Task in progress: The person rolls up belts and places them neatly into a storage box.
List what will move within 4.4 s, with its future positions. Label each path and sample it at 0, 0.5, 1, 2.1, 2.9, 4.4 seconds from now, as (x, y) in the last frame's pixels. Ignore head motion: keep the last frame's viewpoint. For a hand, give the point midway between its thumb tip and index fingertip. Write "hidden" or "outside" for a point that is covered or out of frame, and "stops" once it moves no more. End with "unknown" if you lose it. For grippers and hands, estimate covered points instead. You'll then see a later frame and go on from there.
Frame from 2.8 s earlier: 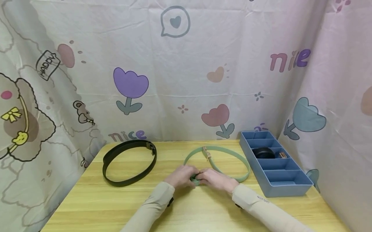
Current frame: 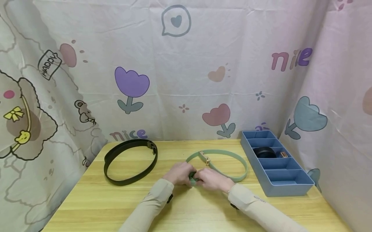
left hand: (189, 185) (189, 185) (192, 187) (194, 185) (196, 185) (197, 184)

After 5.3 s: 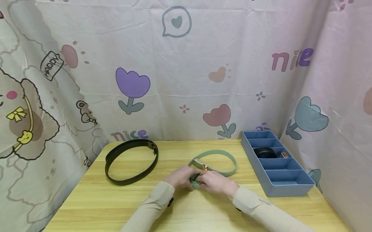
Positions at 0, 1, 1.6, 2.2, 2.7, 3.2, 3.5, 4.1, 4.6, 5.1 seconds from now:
green belt with gold buckle: (202, 167) (200, 168) (197, 171) (197, 173) (197, 173) stops
right hand: (195, 189) (195, 188) (196, 189) (196, 189) (195, 188) (195, 187) (194, 186) (198, 168) (208, 169) (207, 169)

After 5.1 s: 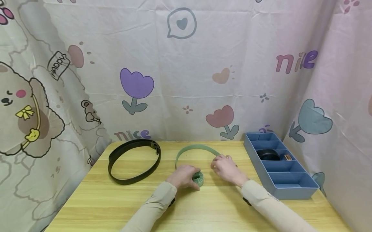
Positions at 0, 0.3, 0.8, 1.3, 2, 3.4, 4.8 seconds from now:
right hand: (210, 170) (199, 182) (196, 186) (196, 186) (193, 187) (194, 187) (194, 184)

